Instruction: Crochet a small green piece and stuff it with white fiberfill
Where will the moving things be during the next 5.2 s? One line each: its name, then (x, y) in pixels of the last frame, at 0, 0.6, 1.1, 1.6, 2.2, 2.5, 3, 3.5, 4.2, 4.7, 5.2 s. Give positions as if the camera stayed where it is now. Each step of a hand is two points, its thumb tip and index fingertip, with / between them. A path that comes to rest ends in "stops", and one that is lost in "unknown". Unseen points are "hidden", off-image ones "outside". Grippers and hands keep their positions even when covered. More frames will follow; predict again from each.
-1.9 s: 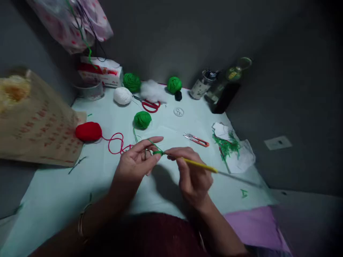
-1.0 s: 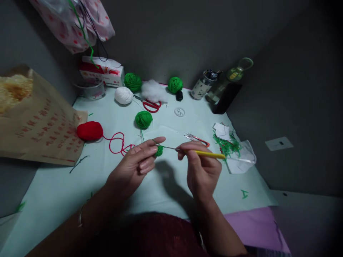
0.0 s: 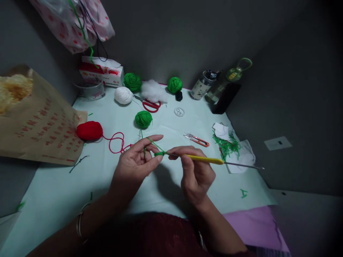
yellow-handled crochet hook: (206, 160) (193, 154) (198, 152) (201, 151) (191, 154) (188, 172) (198, 158) (204, 160) (207, 167) (199, 156) (206, 157)
left hand: (164, 155)/(162, 138) (166, 153)/(165, 136) (164, 152)/(166, 139) (164, 155)/(164, 141) (166, 156)/(167, 142) (166, 154)/(168, 142) (165, 155)/(159, 132) (168, 156)/(161, 134) (164, 155)/(159, 133) (165, 155)/(166, 138) (161, 151)/(164, 138)
right hand: (184, 157)/(175, 153) (175, 151)/(167, 149) (180, 150)/(173, 150) (183, 151)/(174, 150) (174, 151)/(167, 150) (170, 159)/(163, 151) (178, 153)/(171, 150) (183, 155)/(177, 153) (181, 163)/(172, 159) (182, 153)/(174, 153) (183, 153)/(175, 151)

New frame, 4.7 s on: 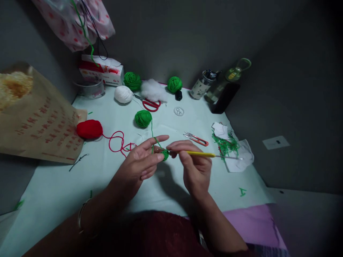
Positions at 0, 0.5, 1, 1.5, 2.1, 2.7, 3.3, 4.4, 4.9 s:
yellow-handled crochet hook: (200, 153) (206, 155) (202, 147) (205, 152) (201, 151) (197, 149) (202, 153) (207, 147) (209, 158)
small green crochet piece: (165, 155) (160, 150) (161, 153) stops
left hand: (166, 153)/(167, 136) (162, 149)/(165, 136) (166, 154)/(165, 139) (163, 151)/(165, 136) (166, 154)/(167, 139) (166, 153)/(165, 139) (169, 153)/(166, 135) (166, 152)/(164, 149) (166, 152)/(163, 150)
right hand: (183, 151)/(175, 150) (184, 151)/(176, 149) (187, 148)/(177, 149) (186, 151)/(179, 150) (183, 150)/(177, 149) (181, 148)/(176, 147) (184, 150)/(177, 149) (191, 145)/(183, 146) (187, 153)/(179, 151)

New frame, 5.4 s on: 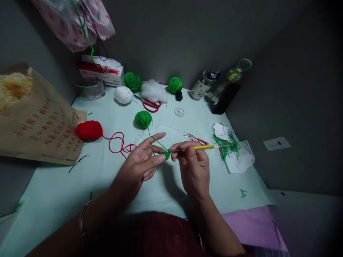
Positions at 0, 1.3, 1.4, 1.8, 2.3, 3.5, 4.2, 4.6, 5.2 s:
yellow-handled crochet hook: (200, 148) (200, 152) (194, 155) (203, 152) (200, 152) (188, 181) (186, 176) (197, 150) (183, 187)
left hand: (168, 155)/(165, 135) (165, 152)/(166, 136) (168, 155)/(168, 138) (164, 156)/(165, 141) (165, 156)/(167, 139) (165, 155)/(161, 135) (165, 152)/(167, 139) (169, 157)/(170, 141) (165, 153)/(167, 139)
right hand: (188, 146)/(181, 149) (183, 150)/(176, 149) (177, 151)/(172, 149) (185, 152)/(175, 152) (183, 151)/(174, 152) (169, 163)/(161, 158) (171, 160)/(164, 153) (179, 148)/(173, 147) (170, 165)/(162, 159)

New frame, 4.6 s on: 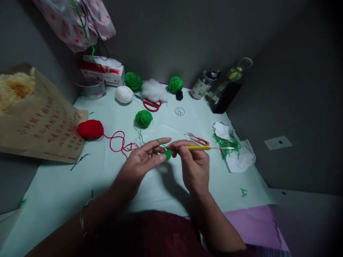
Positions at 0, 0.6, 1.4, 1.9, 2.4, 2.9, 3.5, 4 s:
yellow-handled crochet hook: (197, 148) (183, 184) (207, 152) (197, 151) (200, 146) (218, 149) (211, 149) (207, 165)
small green crochet piece: (167, 154) (163, 153) (160, 149) (167, 155) stops
left hand: (169, 155)/(170, 140) (165, 151)/(167, 138) (163, 148)/(165, 137) (167, 151)/(167, 135) (169, 153)/(167, 135) (169, 152)/(167, 138) (170, 153)/(168, 138) (172, 154)/(163, 130)
right hand: (179, 146)/(173, 146) (170, 163)/(162, 157) (186, 149)/(178, 147) (179, 151)/(173, 148) (185, 147)/(178, 148) (199, 146)/(191, 147) (194, 148)/(185, 150) (184, 157)/(177, 153)

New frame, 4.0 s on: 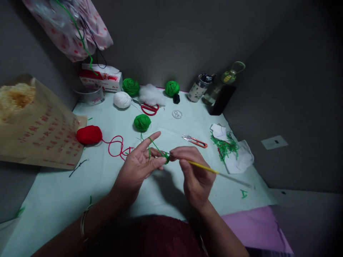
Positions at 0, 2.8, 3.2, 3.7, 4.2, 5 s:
yellow-handled crochet hook: (203, 167) (138, 168) (180, 177) (203, 171) (207, 143) (215, 161)
small green crochet piece: (166, 158) (142, 139) (162, 142) (166, 146) (189, 148) (181, 148)
left hand: (169, 157)/(160, 134) (144, 136)/(153, 152) (162, 134)/(161, 135) (169, 146)/(157, 140) (136, 128)/(136, 125) (177, 145)/(177, 132)
right hand: (180, 160)/(173, 157) (152, 152)/(145, 139) (168, 156)/(156, 147) (175, 154)/(170, 146) (194, 142)/(189, 142) (187, 150)/(185, 145)

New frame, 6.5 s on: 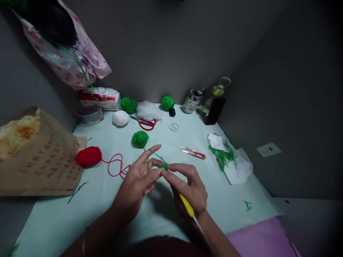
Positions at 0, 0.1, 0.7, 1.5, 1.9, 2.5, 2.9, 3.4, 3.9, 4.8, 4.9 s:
yellow-handled crochet hook: (186, 205) (202, 194) (202, 186) (175, 210) (196, 175) (198, 175) (181, 219) (197, 207) (208, 201) (185, 214) (201, 203)
small green crochet piece: (164, 167) (160, 165) (159, 165) (158, 164) (158, 164) (158, 169) (156, 173) (161, 170) (162, 177) (161, 171) (161, 175)
left hand: (166, 167)/(160, 146) (163, 164)/(161, 147) (162, 163)/(158, 148) (159, 160)/(158, 150) (159, 161)/(160, 152) (159, 165)/(163, 159) (158, 169)/(166, 165) (160, 168)/(166, 163) (162, 169)/(168, 164) (159, 172)/(171, 168) (160, 169)/(168, 165)
right hand: (170, 180)/(162, 173) (176, 176)/(169, 169) (178, 177)/(168, 171) (163, 184)/(152, 179) (174, 168)/(167, 166) (179, 172)/(173, 170) (167, 196)/(155, 191) (176, 192)/(164, 187) (180, 192)/(171, 191) (177, 197)/(160, 188) (179, 191)/(166, 187)

